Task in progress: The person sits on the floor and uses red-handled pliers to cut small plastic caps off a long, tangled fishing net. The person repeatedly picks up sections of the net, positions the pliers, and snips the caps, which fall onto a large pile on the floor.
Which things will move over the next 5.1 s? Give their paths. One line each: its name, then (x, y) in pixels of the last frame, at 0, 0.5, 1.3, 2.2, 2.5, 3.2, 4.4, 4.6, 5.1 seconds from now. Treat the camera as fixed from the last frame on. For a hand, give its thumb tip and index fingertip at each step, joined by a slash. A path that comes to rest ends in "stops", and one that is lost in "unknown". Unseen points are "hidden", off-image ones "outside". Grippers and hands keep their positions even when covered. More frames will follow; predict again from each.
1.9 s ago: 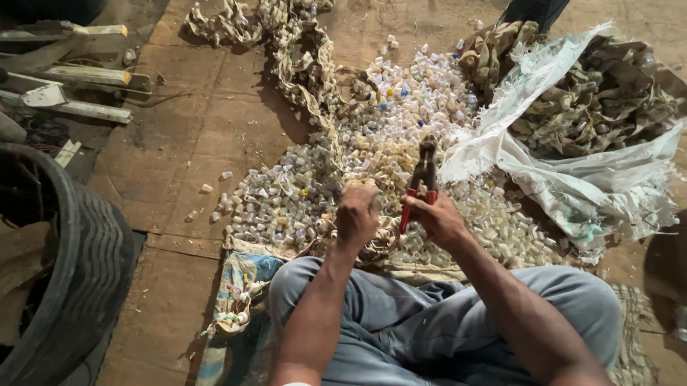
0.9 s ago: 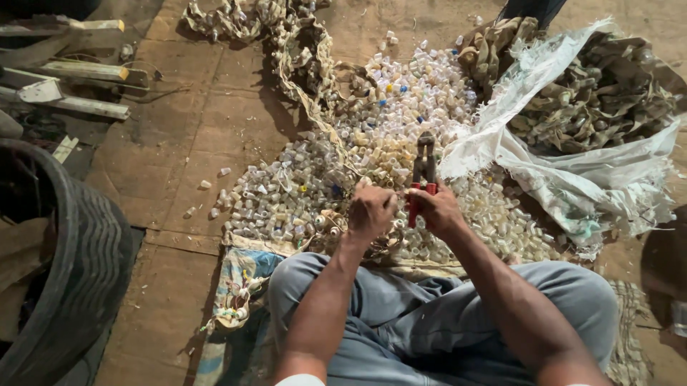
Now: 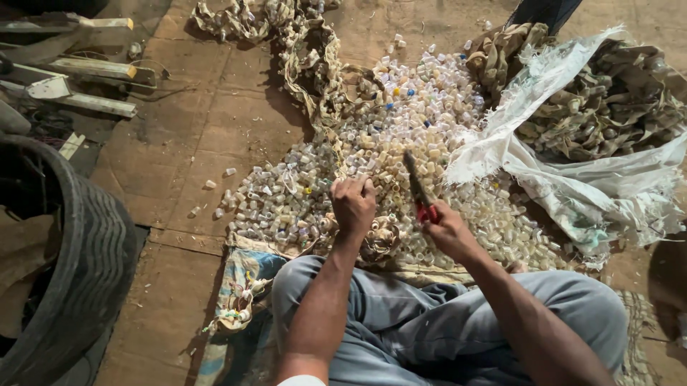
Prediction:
red-handled pliers: (420, 193) (402, 212) (407, 207) (446, 184) (431, 191) (450, 162) (458, 171) (453, 173) (453, 161)
long tangled fishing net: (323, 120) (324, 120) (324, 119) (321, 134) (334, 135) (368, 120) (342, 119) (340, 121) (334, 109)
left hand: (367, 180)/(365, 175) (371, 182)/(369, 180) (354, 177)/(353, 177) (370, 198)/(370, 192) (393, 211)/(399, 204) (351, 189)/(346, 180) (363, 174)/(351, 176) (348, 181)/(347, 177) (351, 187)/(358, 175)
right hand: (425, 221)/(423, 214) (422, 242)/(405, 206) (408, 224)/(412, 224) (437, 213)/(434, 194) (419, 216)/(426, 203) (442, 177)/(442, 165) (452, 189)/(450, 174) (447, 191)/(444, 178) (449, 195)/(445, 171)

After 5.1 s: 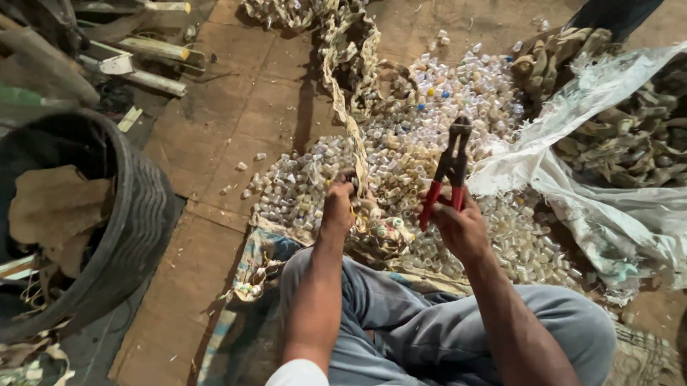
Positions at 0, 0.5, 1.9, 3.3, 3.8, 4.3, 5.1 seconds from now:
red-handled pliers: (450, 172) (451, 180) (431, 178) (430, 190) (406, 207) (424, 210) (411, 213)
long tangled fishing net: (343, 109) (351, 121) (356, 117) (344, 117) stops
left hand: (353, 186)/(361, 175) (397, 223)/(396, 219) (405, 211)/(408, 185) (390, 188)/(389, 184) (381, 184)/(380, 179) (382, 181)/(379, 178) (386, 185)/(388, 184)
right hand: (440, 206)/(442, 181) (424, 207)/(422, 210) (409, 205)/(427, 189) (418, 224)/(425, 200) (426, 232)/(412, 202) (431, 239)/(427, 235) (424, 253)/(409, 216)

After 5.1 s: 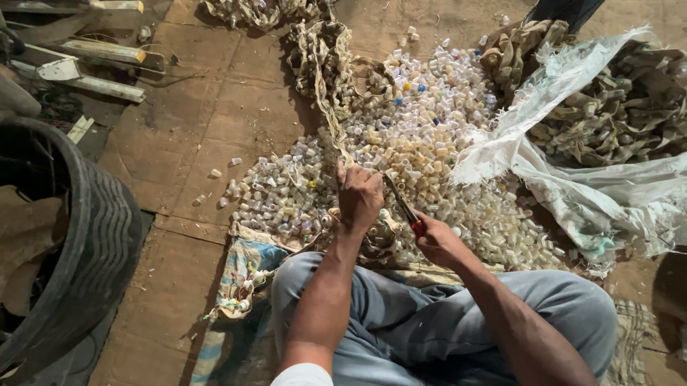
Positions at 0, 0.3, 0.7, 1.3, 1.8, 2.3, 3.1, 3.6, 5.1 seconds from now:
red-handled pliers: (404, 206) (403, 203) (402, 200) (416, 204) (437, 189) (419, 197) (434, 164) (441, 176) (411, 198)
long tangled fishing net: (327, 112) (328, 111) (330, 110) (329, 110) (331, 111) (331, 113) (354, 111) (351, 112) (346, 110)
left hand: (378, 179)/(380, 178) (375, 179)/(380, 176) (375, 176)/(378, 176) (376, 176)/(374, 171) (380, 186)/(386, 164) (380, 180)/(374, 167) (410, 197)/(411, 181) (404, 190)/(405, 187) (386, 177)/(384, 173)
right hand: (420, 245)/(401, 209) (426, 239)/(408, 206) (405, 223)/(407, 227) (413, 220)/(413, 224) (431, 203)/(426, 201) (417, 216)/(410, 208) (415, 188)/(424, 191) (431, 185)/(432, 185) (434, 235)/(423, 196)

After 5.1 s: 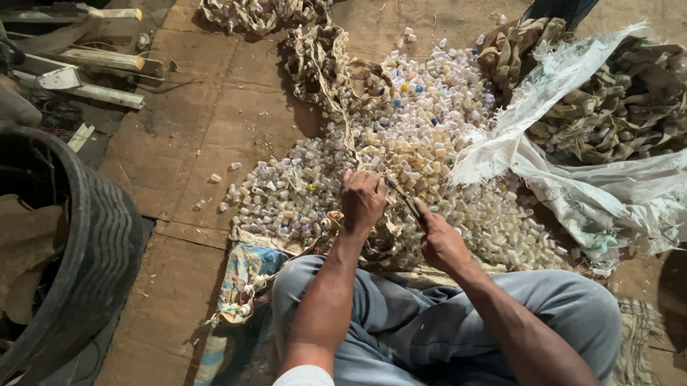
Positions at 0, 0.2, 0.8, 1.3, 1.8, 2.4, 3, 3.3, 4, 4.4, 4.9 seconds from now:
red-handled pliers: (407, 200) (407, 202) (409, 200) (407, 199) (420, 208) (423, 192) (420, 194) (418, 194) (409, 196) stops
left hand: (381, 180)/(380, 177) (383, 181)/(380, 177) (381, 183)/(384, 179) (378, 180)/(383, 178) (384, 183)/(381, 177) (371, 177)/(351, 176) (368, 176)/(351, 154) (366, 176)/(366, 160) (372, 184)/(375, 159) (375, 183)/(380, 158) (374, 186)/(388, 164)
right hand: (431, 238)/(419, 199) (432, 236)/(417, 198) (437, 229)/(419, 195) (417, 217)/(419, 205) (413, 218)/(422, 237) (415, 212)/(407, 209) (413, 223)/(414, 216) (412, 225)/(404, 211) (430, 214)/(423, 191) stops

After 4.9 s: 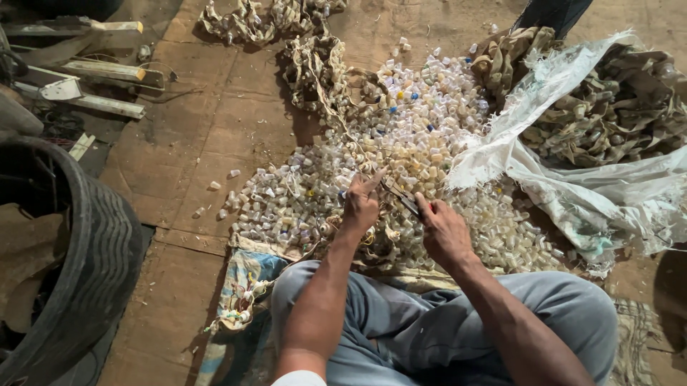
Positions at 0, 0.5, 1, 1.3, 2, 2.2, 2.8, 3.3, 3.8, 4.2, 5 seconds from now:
red-handled pliers: (407, 200) (405, 203) (400, 204) (407, 206) (400, 212) (405, 211) (421, 199) (402, 214) stops
left hand: (372, 192)/(385, 169) (369, 191)/(366, 157) (381, 183)/(375, 175) (376, 188)/(377, 176) (379, 184)/(376, 177) (375, 180)/(369, 173) (375, 180)/(371, 169) (371, 178)/(366, 170) (373, 185)/(372, 175) (371, 187)/(375, 177) (370, 189)/(377, 180)
right hand: (428, 217)/(419, 194) (411, 218)/(418, 220) (400, 224)/(405, 229) (402, 225)/(411, 235) (401, 235)/(400, 236) (407, 231)/(411, 233) (418, 213)/(407, 211) (409, 249)/(398, 234) (413, 247)/(396, 216) (414, 248)/(397, 215) (413, 246)/(399, 226)

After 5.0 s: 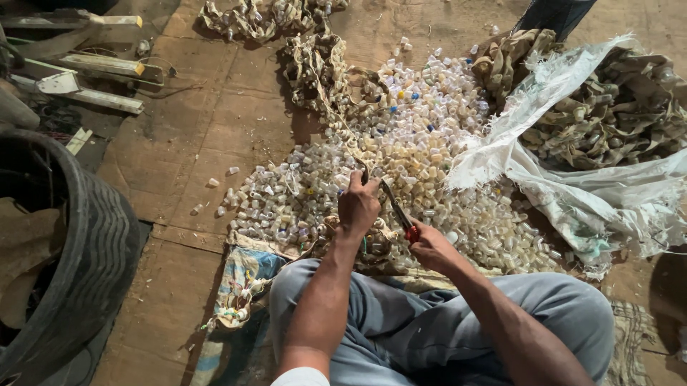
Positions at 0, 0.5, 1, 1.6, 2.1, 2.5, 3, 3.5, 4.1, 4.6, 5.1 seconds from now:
red-handled pliers: (400, 214) (398, 216) (409, 214) (419, 207) (409, 213) (417, 211) (430, 189) (436, 186) (419, 205) (459, 197) (401, 215)
long tangled fishing net: (334, 117) (335, 116) (336, 120) (330, 127) (330, 129) (332, 132) (344, 131) (346, 133) (333, 122) stops
left hand: (371, 188)/(378, 179) (373, 185)/(375, 178) (364, 181)/(362, 181) (356, 203)/(351, 179) (357, 193)/(352, 176) (382, 202)/(378, 191) (402, 215)/(404, 198) (405, 213)/(405, 207) (380, 195)/(377, 193) (380, 192)/(378, 190) (372, 187)/(367, 184)
right hand: (413, 246)/(399, 226) (394, 227)/(400, 243) (404, 231)/(405, 235) (413, 223)/(413, 226) (414, 232)/(404, 218) (405, 234)/(408, 225) (412, 209)/(420, 200) (416, 208)/(422, 195) (409, 232)/(411, 215) (444, 215)/(433, 186) (413, 238)/(401, 222)

